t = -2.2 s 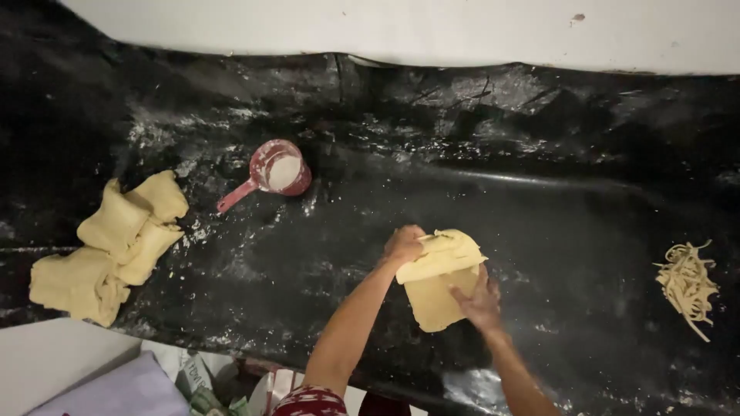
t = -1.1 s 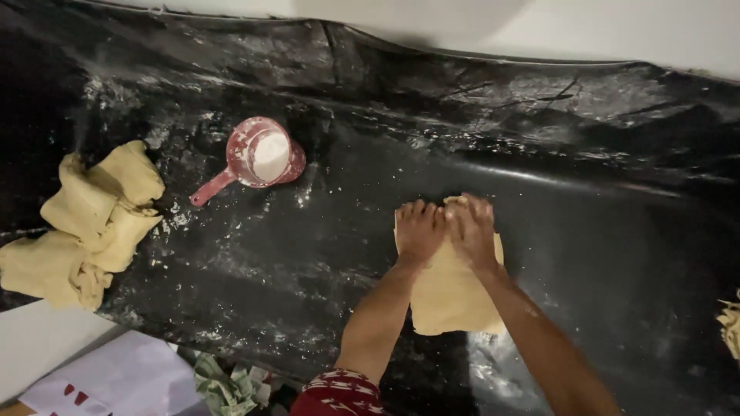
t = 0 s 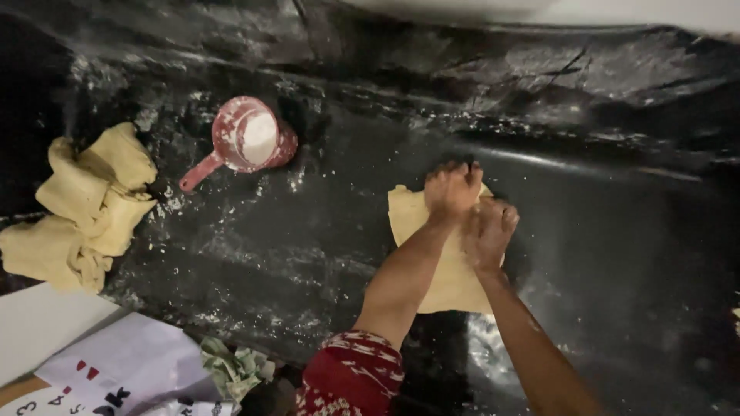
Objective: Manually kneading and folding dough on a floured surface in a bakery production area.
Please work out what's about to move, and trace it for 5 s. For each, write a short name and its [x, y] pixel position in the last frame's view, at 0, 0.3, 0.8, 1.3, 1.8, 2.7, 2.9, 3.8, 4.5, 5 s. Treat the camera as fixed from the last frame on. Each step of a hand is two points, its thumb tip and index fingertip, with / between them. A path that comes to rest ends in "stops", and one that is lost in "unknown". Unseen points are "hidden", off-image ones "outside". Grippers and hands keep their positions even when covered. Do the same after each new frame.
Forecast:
left hand: [478, 166]/[466, 174] [459, 192]/[457, 177] [443, 237]/[436, 217] [415, 226]/[408, 210] [426, 212]/[416, 191] [426, 256]/[398, 240] [434, 256]/[402, 236] [482, 220]/[476, 195] [404, 222]/[389, 210] [423, 219]/[406, 198]
right hand: [477, 210]/[480, 202] [466, 209]/[493, 199] [475, 220]/[479, 211] [449, 224]/[450, 211] [476, 244]/[478, 231] [466, 253]/[481, 232] [471, 274]/[483, 257] [491, 258]/[497, 246] [486, 212]/[498, 207] [448, 211]/[454, 198]

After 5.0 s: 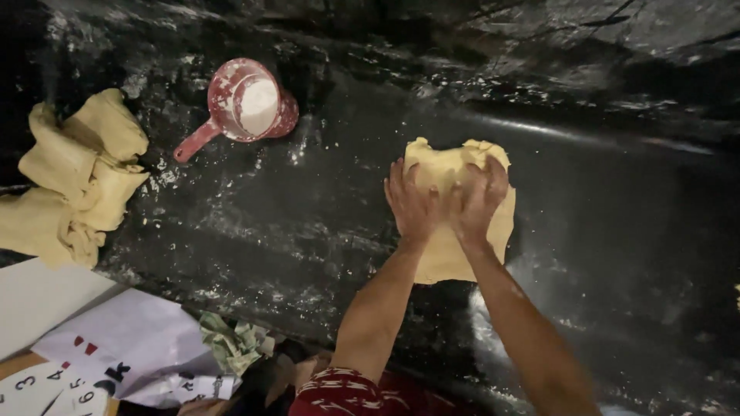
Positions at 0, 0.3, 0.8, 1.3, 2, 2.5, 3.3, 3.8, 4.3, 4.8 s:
pale yellow dough sheet: [456, 213] [454, 212] [454, 211] [458, 213] [457, 211] [452, 226] [457, 267] [459, 251] stops
left hand: [434, 186]/[416, 164] [414, 185]/[400, 170] [421, 211]/[404, 194] [435, 218]/[403, 189] [431, 178]/[419, 154] [427, 199]/[400, 162] [409, 258]/[395, 238] [396, 221]/[395, 220] [405, 221]/[407, 211] [428, 182]/[424, 192]
right hand: [460, 178]/[468, 164] [461, 175]/[466, 164] [465, 175]/[469, 167] [487, 189]/[503, 170] [473, 165]/[501, 136] [473, 204]/[481, 179] [483, 307]/[470, 290] [517, 211]/[511, 209] [510, 190]/[500, 207] [517, 191]/[501, 204]

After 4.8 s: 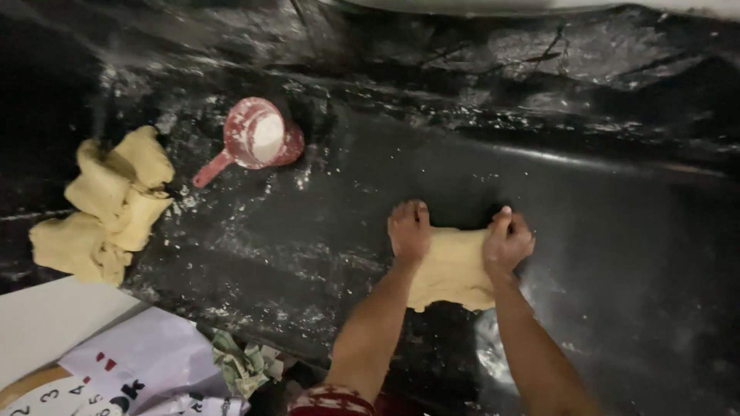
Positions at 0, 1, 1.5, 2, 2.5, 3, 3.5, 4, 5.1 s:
left hand: [422, 203]/[420, 213] [427, 194]/[423, 206] [440, 203]/[437, 219] [445, 199]/[441, 218] [401, 234]/[393, 219] [400, 249]/[384, 240] [426, 249]/[414, 224] [431, 238]/[413, 215] [456, 215]/[450, 217]
right hand: [507, 210]/[493, 224] [432, 200]/[444, 217] [461, 187]/[451, 198] [505, 258]/[524, 253] [485, 257]/[512, 243] [483, 263]/[515, 247] [435, 246]/[439, 229] [439, 253]/[442, 232] [474, 204]/[481, 219]

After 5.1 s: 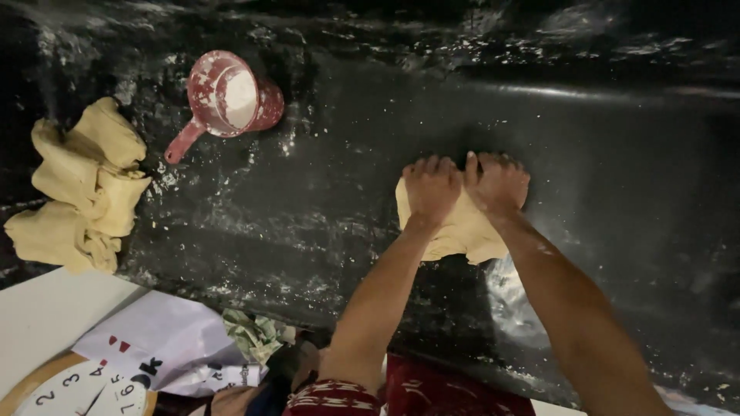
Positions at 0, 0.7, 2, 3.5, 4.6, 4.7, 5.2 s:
left hand: [453, 168]/[446, 170] [475, 140]/[463, 152] [478, 185]/[479, 165] [476, 193]/[475, 175] [424, 204]/[396, 187] [420, 203]/[396, 187] [413, 196]/[390, 177]
right hand: [471, 153]/[480, 169] [485, 152]/[487, 156] [514, 205]/[529, 192] [509, 178]/[520, 171] [500, 189]/[519, 176] [484, 180]/[497, 161] [460, 162]/[468, 168]

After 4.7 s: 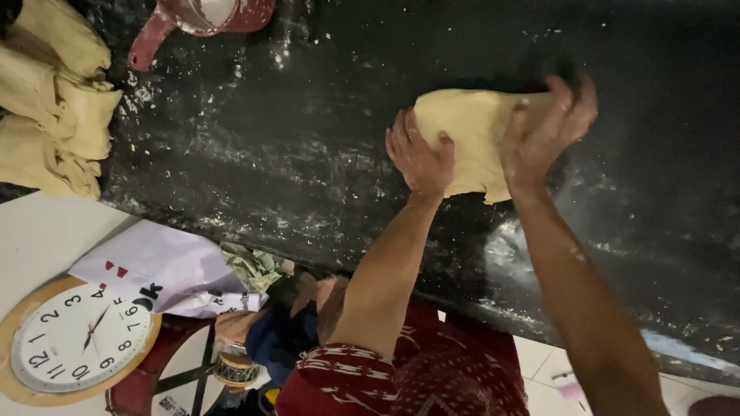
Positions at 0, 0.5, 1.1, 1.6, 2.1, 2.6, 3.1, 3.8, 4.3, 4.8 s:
left hand: [438, 131]/[410, 110] [430, 122]/[405, 97] [437, 85]/[438, 87] [431, 75]/[433, 80] [437, 61]/[436, 62] [444, 47]/[445, 46] [448, 55]/[453, 54] [508, 46]/[494, 73] [478, 31]/[486, 27] [467, 32]/[459, 34]
right hand: [528, 102]/[547, 77] [493, 80]/[500, 91] [508, 79]/[511, 83] [444, 65]/[460, 73] [453, 44]/[464, 73] [496, 59]/[491, 55] [513, 52]/[525, 75] [546, 48]/[545, 77] [501, 40]/[497, 55] [492, 37]/[492, 53]

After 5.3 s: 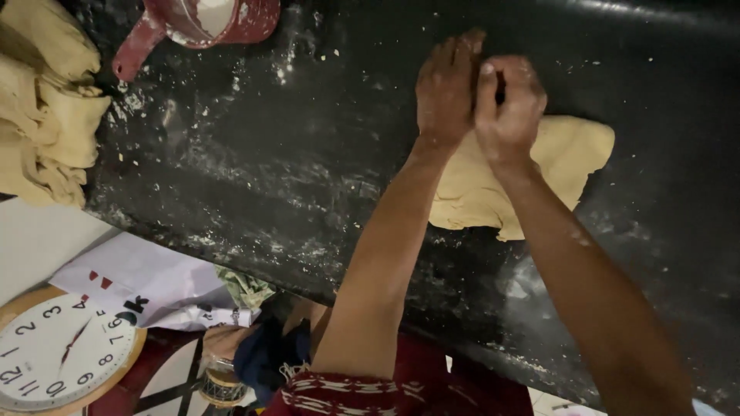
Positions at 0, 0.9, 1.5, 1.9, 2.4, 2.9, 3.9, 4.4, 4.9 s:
pale yellow dough sheet: [511, 174] [509, 172] [521, 174] [522, 184] [513, 182] [507, 188] [505, 193] [498, 174] [638, 296]
left hand: [479, 55]/[479, 39] [470, 85]/[470, 73] [433, 92]/[435, 79] [469, 136]/[450, 108] [474, 133]/[465, 108] [478, 177]/[453, 137] [461, 175]/[438, 150] [447, 177]/[413, 156] outside/[684, 376]
right hand: [492, 67]/[485, 69] [501, 53]/[490, 66] [461, 135]/[459, 113] [511, 122]/[511, 100] [560, 178]/[582, 161] [562, 182]/[581, 162] [554, 195]/[602, 173] [542, 194]/[568, 181] [722, 321]/[670, 275]

